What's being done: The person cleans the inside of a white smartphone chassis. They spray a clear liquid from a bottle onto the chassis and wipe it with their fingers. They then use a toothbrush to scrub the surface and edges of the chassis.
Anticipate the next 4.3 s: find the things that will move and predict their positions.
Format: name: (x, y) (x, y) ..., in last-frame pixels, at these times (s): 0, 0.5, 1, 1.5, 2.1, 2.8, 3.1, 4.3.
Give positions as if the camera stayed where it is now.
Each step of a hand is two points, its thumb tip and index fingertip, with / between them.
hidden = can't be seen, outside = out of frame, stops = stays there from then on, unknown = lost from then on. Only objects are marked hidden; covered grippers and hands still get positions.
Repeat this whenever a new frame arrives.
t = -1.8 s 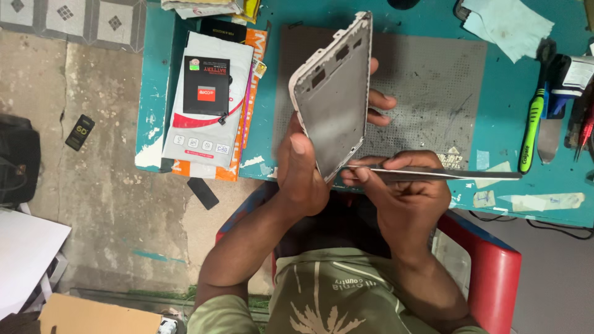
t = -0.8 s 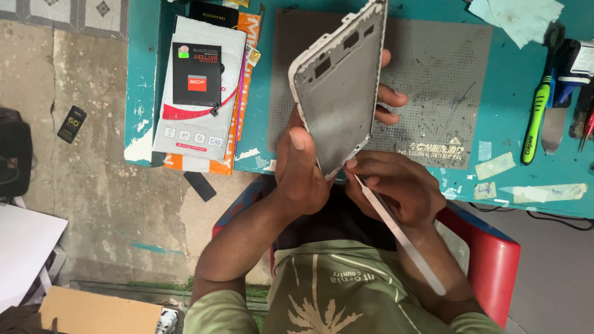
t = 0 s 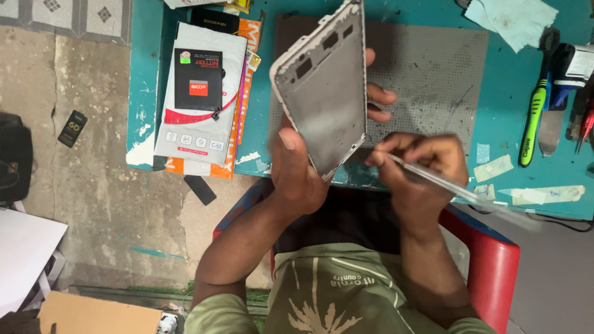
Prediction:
white smartphone chassis: (324, 91) (313, 90) (318, 94) (322, 99) (328, 107) (339, 110) (342, 109) (410, 245)
metal tweezers: (447, 186) (457, 130) (468, 110) (418, 85) stops
left hand: (281, 140)/(347, 58) (266, 134)/(330, 60) (268, 133)/(352, 61) (261, 125)/(348, 57) (278, 133)/(351, 74) (291, 161)/(350, 83) (293, 167)/(353, 83) (336, 283)/(402, 207)
right hand: (375, 149)/(409, 145) (413, 151)/(421, 123) (400, 143)/(416, 108) (422, 141)/(445, 116) (360, 178)/(364, 177) (360, 178)/(371, 182) (366, 181)/(376, 178) (398, 178)/(393, 165)

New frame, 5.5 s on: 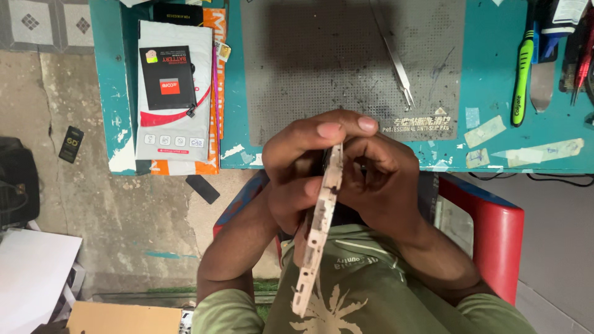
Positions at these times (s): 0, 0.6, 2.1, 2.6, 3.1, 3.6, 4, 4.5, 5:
white smartphone chassis: (320, 218) (272, 178) (258, 167) (259, 188) (288, 217) (298, 220) (283, 215) (258, 149) (330, 144)
left hand: (317, 184)/(335, 135) (264, 238)/(280, 83) (197, 248)/(237, 32) (252, 260)/(269, 109) (278, 219)/(322, 122) (292, 232)/(328, 118) (278, 238)/(317, 110) (256, 217)/(283, 58) (329, 197)/(292, 92)
right hand: (325, 182)/(343, 169) (351, 166)/(353, 161) (312, 164)/(327, 157) (321, 166)/(336, 154) (318, 162)/(332, 158) (308, 158)/(331, 149) (319, 172)/(335, 166) (344, 159)/(330, 147) (420, 129)/(404, 120)

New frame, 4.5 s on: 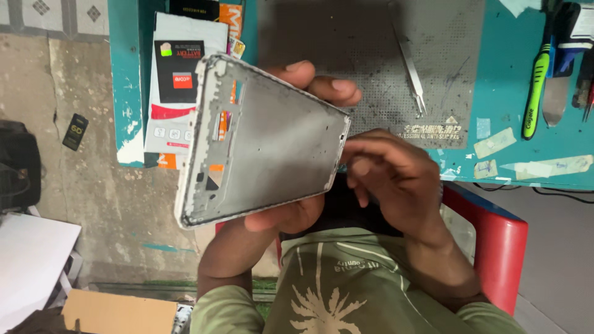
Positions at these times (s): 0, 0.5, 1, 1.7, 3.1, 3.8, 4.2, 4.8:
white smartphone chassis: (274, 147) (346, 145) (380, 126) (375, 127) (366, 115) (358, 117) (360, 115) (380, 115)
left hand: (272, 217)/(305, 55) (342, 199)/(312, 91) (355, 178)/(302, 95) (348, 185)/(303, 100) (342, 156)/(292, 75) (347, 157)/(291, 78) (333, 156)/(289, 77) (335, 171)/(306, 86)
right hand: (358, 160)/(345, 147) (439, 134)/(422, 124) (473, 124)/(468, 111) (465, 125)/(450, 116) (450, 120)/(428, 115) (436, 124)/(422, 118) (441, 121)/(423, 117) (465, 111)/(447, 102)

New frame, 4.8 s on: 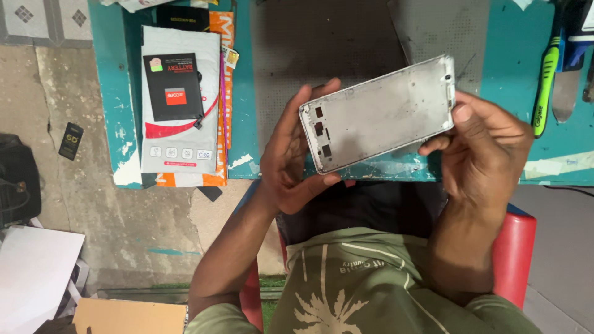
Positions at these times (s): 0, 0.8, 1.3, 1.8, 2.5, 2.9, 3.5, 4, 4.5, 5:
white smartphone chassis: (381, 114) (401, 119) (347, 177) (313, 161) (318, 169) (319, 169) (322, 164) (324, 166) (324, 165) (299, 189)
left hand: (336, 175)/(302, 89) (340, 210)/(325, 143) (333, 262)/(321, 110) (348, 231)/(252, 105) (360, 234)/(269, 155) (367, 236)/(274, 159) (368, 237)/(280, 145) (365, 237)/(290, 137) (368, 235)/(288, 136) (341, 261)/(247, 160)
right hand: (468, 106)/(450, 97) (477, 98)/(462, 89) (374, 110)/(367, 101) (377, 87)/(372, 73) (369, 186)/(363, 176) (369, 187)/(364, 175) (370, 183)/(363, 176) (370, 183)/(361, 177) (368, 183)/(359, 179) (438, 173)/(436, 159)

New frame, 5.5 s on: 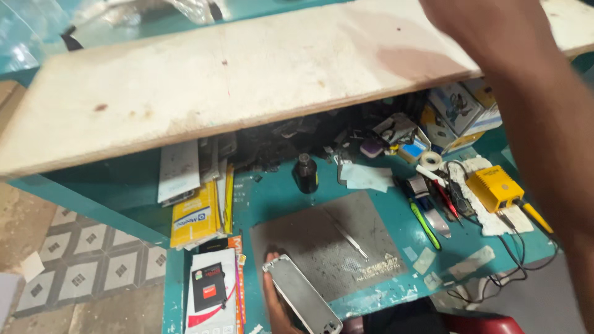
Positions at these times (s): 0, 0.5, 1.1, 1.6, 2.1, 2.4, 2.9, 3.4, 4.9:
white smartphone chassis: (303, 297) (312, 268) (314, 248) (323, 254) (320, 252) (317, 248) (315, 249) (315, 242) (315, 250)
clear spray bottle: hidden outside (515, 130) (427, 204) (434, 220) (439, 241) (379, 198) (363, 197) (395, 208)
left hand: (304, 300)/(259, 265) (283, 249)/(284, 231) (350, 290)/(277, 216) (354, 300)/(285, 225) (354, 299)/(288, 229) (353, 293)/(286, 226) (350, 295)/(279, 226) (352, 290)/(283, 220) (342, 295)/(283, 223)
right hand: (436, 19)/outside (363, 18)/outside (423, 191)/(465, 126) (417, 225)/(459, 184) (431, 239)/(470, 171) (455, 254)/(449, 178) (344, 220)/(403, 167) (363, 228)/(367, 171) (373, 231)/(416, 183)

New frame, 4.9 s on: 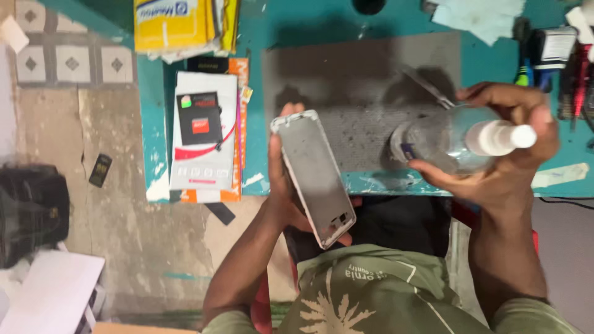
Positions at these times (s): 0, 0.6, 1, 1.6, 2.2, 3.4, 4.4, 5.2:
white smartphone chassis: (314, 176) (315, 171) (317, 173) (311, 177) (325, 179) (335, 179) (338, 178) (343, 178)
clear spray bottle: (459, 140) (455, 135) (448, 141) (467, 158) (382, 209) (390, 208) (384, 202) (389, 205)
left hand: (341, 232)/(270, 135) (348, 238)/(276, 126) (345, 232)/(277, 134) (348, 241)/(273, 146) (352, 253)/(294, 131) (361, 250)/(309, 129) (366, 254)/(317, 126) (376, 250)/(328, 133)
right hand: (405, 160)/(543, 108) (412, 154)/(559, 117) (409, 176)/(538, 118) (463, 196)/(583, 125) (369, 232)/(367, 177) (368, 233)/(386, 179) (364, 220)/(374, 172) (366, 223)/(377, 179)

